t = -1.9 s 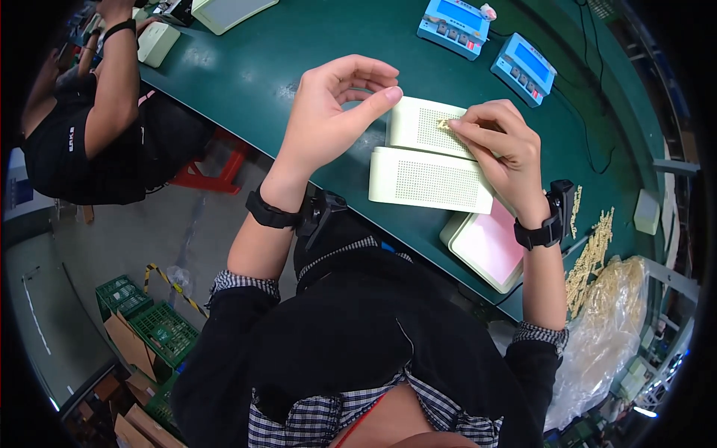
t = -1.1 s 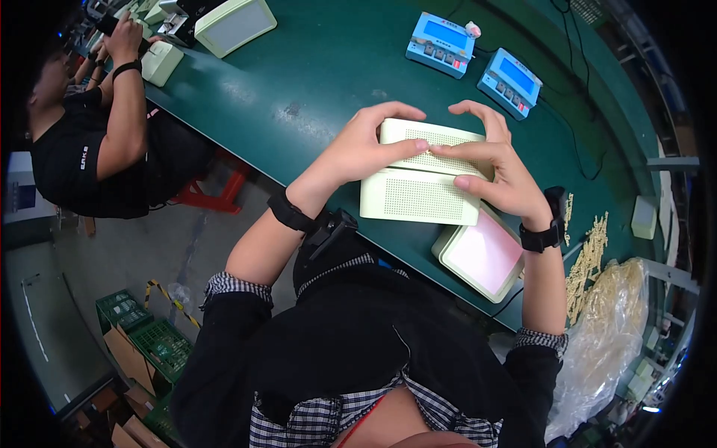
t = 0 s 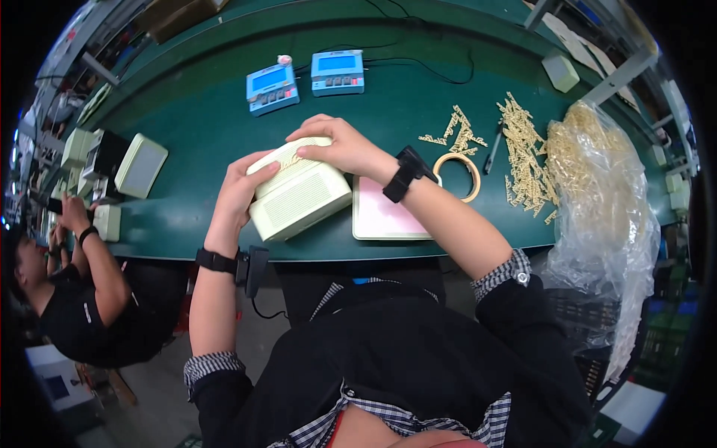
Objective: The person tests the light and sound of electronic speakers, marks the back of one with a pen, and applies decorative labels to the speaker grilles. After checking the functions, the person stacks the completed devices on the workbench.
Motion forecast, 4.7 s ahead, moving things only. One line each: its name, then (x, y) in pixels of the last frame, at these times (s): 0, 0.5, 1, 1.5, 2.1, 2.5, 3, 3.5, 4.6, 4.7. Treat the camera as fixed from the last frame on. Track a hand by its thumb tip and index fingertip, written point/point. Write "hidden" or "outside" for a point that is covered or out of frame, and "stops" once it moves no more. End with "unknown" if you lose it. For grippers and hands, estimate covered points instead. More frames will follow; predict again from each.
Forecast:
gold script logo label: hidden hidden (447, 106) (277, 207) (297, 203) (309, 201) (316, 201) (318, 204) (307, 197) (306, 197)
left hand: (277, 165)/(280, 154) (237, 187)/(230, 166) (214, 194)/(206, 176) (278, 215)/(278, 201) (226, 224)/(220, 214) (240, 224)/(234, 214) (275, 208)/(248, 182) (297, 202)/(247, 178) (305, 168)/(287, 147) (305, 172)/(289, 154)
right hand: (296, 160)/(286, 141) (431, 142)/(426, 135) (445, 109)/(442, 104) (299, 204)/(292, 198) (334, 202)/(315, 190) (316, 201)/(302, 197) (320, 212)/(304, 203) (317, 186)/(336, 128) (341, 207)/(319, 163) (342, 208)/(319, 164)

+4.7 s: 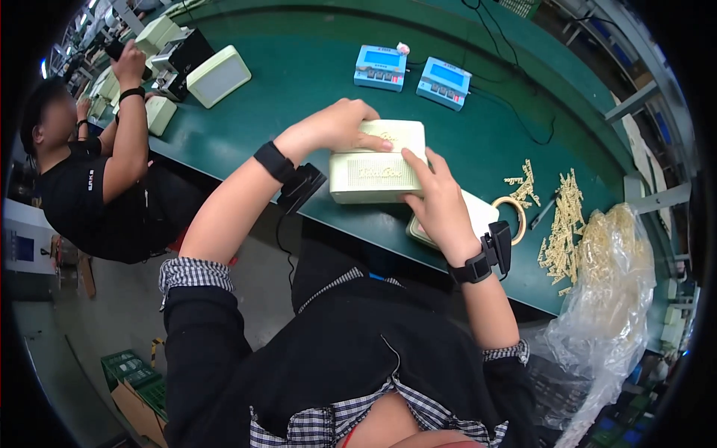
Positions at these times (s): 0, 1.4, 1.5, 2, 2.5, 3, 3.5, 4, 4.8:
pale green speaker with light panel: (384, 138) (370, 149) (371, 149) (371, 151) (372, 150) (371, 150) (358, 103) stops
pale green speaker with light panel: (375, 178) (457, 141) (457, 141) (456, 140) (456, 140) (456, 140) (463, 140) stops
pale green speaker with light panel: (465, 221) (465, 221) (465, 221) (465, 221) (465, 221) (465, 221) (465, 221) (457, 220) (425, 191)
gold script logo label: (384, 137) hidden hidden hidden hidden hidden (346, 126) (341, 119) (341, 119)
gold script logo label: (376, 172) (444, 157) (444, 157) (443, 157) (443, 157) (442, 156) (449, 159) stops
left hand: (388, 150)/(375, 128) (346, 174)/(380, 115) (347, 174)/(379, 114) (347, 174)/(376, 121) (347, 173)/(377, 122) (347, 173)/(375, 123) (344, 141)/(356, 105) (423, 242)/(463, 213) (396, 201)/(408, 208)
right hand: (406, 198)/(407, 149) (460, 167)/(469, 116) stops

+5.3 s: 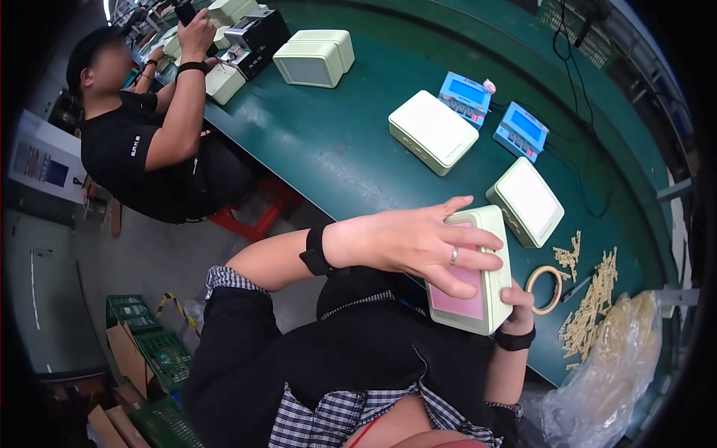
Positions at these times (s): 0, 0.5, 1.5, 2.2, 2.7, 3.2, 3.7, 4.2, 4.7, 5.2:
pale green speaker with light panel: (470, 271) (482, 258) (566, 327) (563, 335) (561, 326) (558, 310) (550, 310) (577, 340) (564, 380) (562, 395)
pale green speaker with light panel: (325, 47) (324, 57) (322, 76) (353, 128) (508, 235) (505, 233) (503, 231) (479, 223) stops
pale green speaker with light panel: (307, 63) (307, 63) (309, 55) (335, 100) (480, 255) (478, 255) (477, 254) (462, 257) stops
left hand: (444, 268)/(462, 288) (405, 53)/(402, 14) (323, 53)/(296, 35) (325, 118)/(353, 64) (439, 264)/(502, 253) (441, 267)/(504, 255) (441, 266)/(505, 256) (458, 285)/(511, 254) (568, 247)/(570, 231) (556, 241)/(556, 226)
right hand: (501, 296)/(472, 249) (521, 297)/(502, 254) (547, 379)/(570, 328) (568, 370)/(576, 326) (559, 379)/(572, 327) (541, 363)/(558, 313) (555, 352)/(556, 304) (581, 360)/(584, 308) (566, 400)/(580, 353) (561, 414)/(579, 374)

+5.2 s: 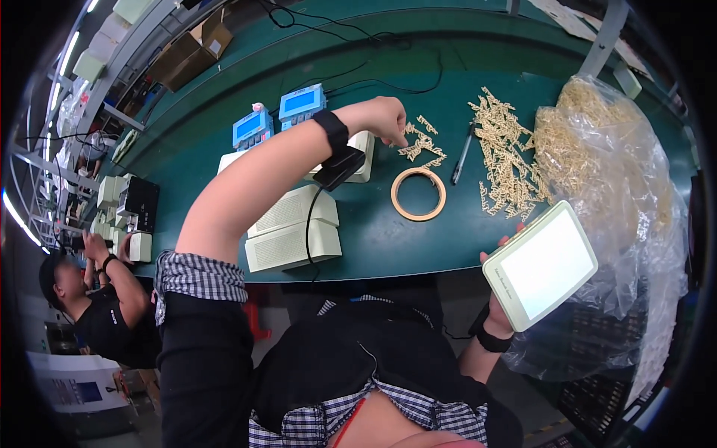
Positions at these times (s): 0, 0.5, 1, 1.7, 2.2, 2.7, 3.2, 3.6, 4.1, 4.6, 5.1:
pale green speaker with light panel: (541, 265) (518, 233) (493, 55) (481, 45) (366, 55) stops
gold script logo label: (403, 136) (279, 140) (229, 242) (226, 248) (253, 192) (264, 204) (264, 201) (262, 209) (257, 213) (261, 222) (265, 220)
left hand: (402, 148)/(391, 138) (299, 155)/(304, 144) (229, 252)/(232, 239) (219, 259)/(217, 246) (260, 206)/(255, 199) (272, 214)/(271, 207) (259, 207)/(260, 202) (251, 211)/(251, 205) (266, 216)/(267, 208) (273, 224)/(272, 217) (267, 213)/(262, 189)
right hand: (564, 283)/(546, 229) (553, 266)/(538, 218) (501, 46)/(493, 49) (482, 35)/(503, 41) (314, 213)/(294, 174) (291, 206)/(283, 201) (298, 197)/(290, 192) (299, 203)/(288, 201) (299, 208)/(288, 206) (301, 216)/(290, 215) (299, 207)/(294, 188)

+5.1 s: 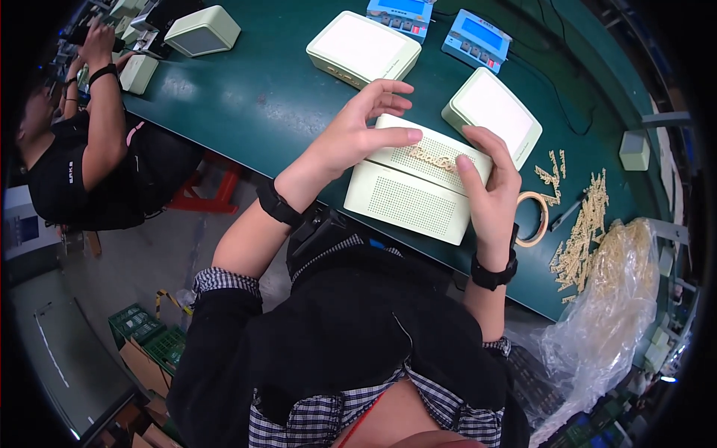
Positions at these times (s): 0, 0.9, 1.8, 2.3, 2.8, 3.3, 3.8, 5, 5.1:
gold script logo label: hidden hidden (545, 175) (573, 202) (427, 176) (404, 201) (414, 204) stops
left hand: (416, 138)/(411, 96) (429, 160)/(421, 140) (380, 143)/(383, 98) (398, 146)/(402, 104) (411, 189)/(422, 144) (349, 147)/(347, 103) (394, 185)/(377, 111) (412, 198)/(387, 117) (411, 196)/(390, 116)
right hand: (455, 159)/(463, 135) (446, 162)/(449, 138) (552, 177)/(554, 169) (569, 200)/(575, 175) (443, 194)/(436, 178) (419, 215)/(410, 202) (423, 226)/(422, 196) (428, 209)/(484, 153) (425, 211)/(484, 157)

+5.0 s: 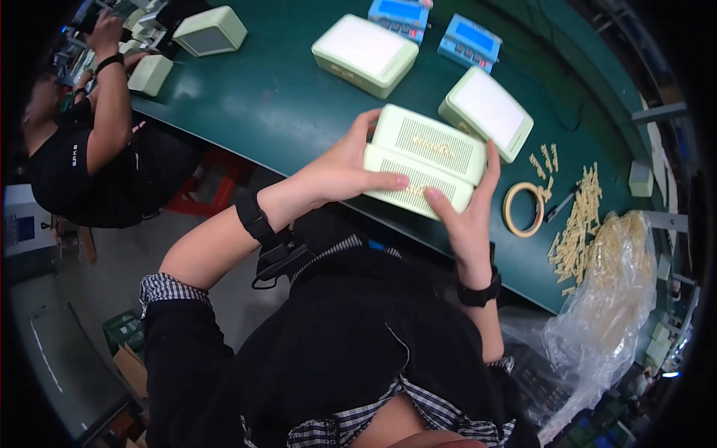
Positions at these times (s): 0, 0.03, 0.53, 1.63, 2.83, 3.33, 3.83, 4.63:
pale green speaker with light panel: (429, 143) (428, 142) (425, 135) (374, 148) (368, 146) (369, 144) stops
pale green speaker with light panel: (417, 185) (416, 184) (443, 223) (469, 189) (453, 183) (446, 190) (455, 189) (455, 189)
gold script logo label: (431, 146) (430, 145) (420, 134) hidden hidden hidden hidden hidden
gold script logo label: (416, 188) (415, 190) (443, 237) hidden hidden hidden hidden hidden
left hand: (411, 181)/(385, 111) (410, 180)/(388, 110) (399, 154)/(403, 109) (350, 174)/(391, 108) (344, 174)/(383, 107) (342, 175)/(381, 107) (361, 181)/(395, 111) (446, 129)/(447, 64)
right hand: (426, 193)/(477, 141) (424, 196)/(477, 145) (440, 251)/(478, 233) (458, 229)/(494, 162) (444, 230)/(479, 157) (440, 235)/(472, 164) (443, 228)/(463, 169) (491, 143)/(507, 97)

